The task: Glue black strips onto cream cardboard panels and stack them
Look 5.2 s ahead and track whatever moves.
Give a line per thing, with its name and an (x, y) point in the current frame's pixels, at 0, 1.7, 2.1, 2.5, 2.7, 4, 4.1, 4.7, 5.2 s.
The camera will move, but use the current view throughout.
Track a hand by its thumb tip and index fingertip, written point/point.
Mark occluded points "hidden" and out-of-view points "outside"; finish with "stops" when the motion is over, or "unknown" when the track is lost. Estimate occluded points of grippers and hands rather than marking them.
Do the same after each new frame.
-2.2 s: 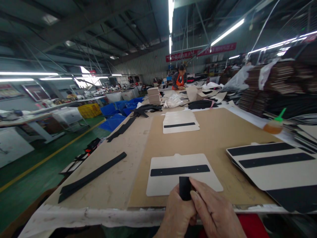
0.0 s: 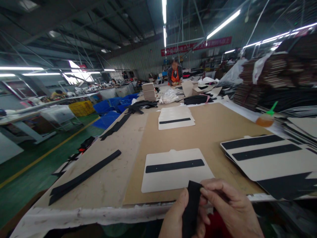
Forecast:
black strip: (192, 212) hidden (227, 155) (181, 155) (179, 155) (175, 153) (176, 154) (173, 156) (172, 157)
black strip: (188, 218) hidden (155, 209) (130, 184) (129, 185) (132, 187) (132, 187) (131, 186) (132, 185)

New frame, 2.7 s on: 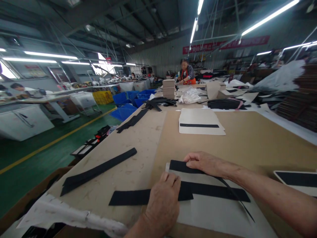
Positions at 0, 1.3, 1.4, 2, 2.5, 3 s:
black strip: (213, 175) (205, 169) (206, 170) (200, 171) (198, 171) (197, 171)
left hand: (176, 194)/(182, 180) (177, 200)/(178, 180) (177, 199)/(178, 180) (171, 197)/(176, 180) (173, 196)/(176, 179) (171, 194)/(177, 171)
right hand: (188, 165)/(184, 166) (198, 170)/(191, 165) (214, 172)/(207, 169) (230, 173)/(230, 171) (231, 174)/(231, 172) (231, 178)/(217, 172)

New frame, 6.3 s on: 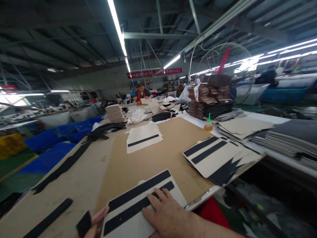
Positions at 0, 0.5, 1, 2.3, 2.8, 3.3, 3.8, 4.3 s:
cream cardboard panel with black stripe: (141, 206) (154, 149) (211, 152) (212, 156) (212, 154) (220, 152) stops
cream cardboard panel with black stripe: (144, 138) (144, 138) (144, 138) (144, 138) (144, 138) (144, 138) (144, 138) (144, 180)
black strip: hidden hidden (155, 173) (194, 141) (196, 142) (143, 151) (105, 177) (116, 213)
right hand: outside/(143, 209) (179, 162)/(176, 164) (218, 156)/(220, 157) (242, 171)/(239, 169) (215, 168)/(230, 160) (185, 149)/(180, 146) (157, 141)/(160, 143) (176, 190)/(173, 177)

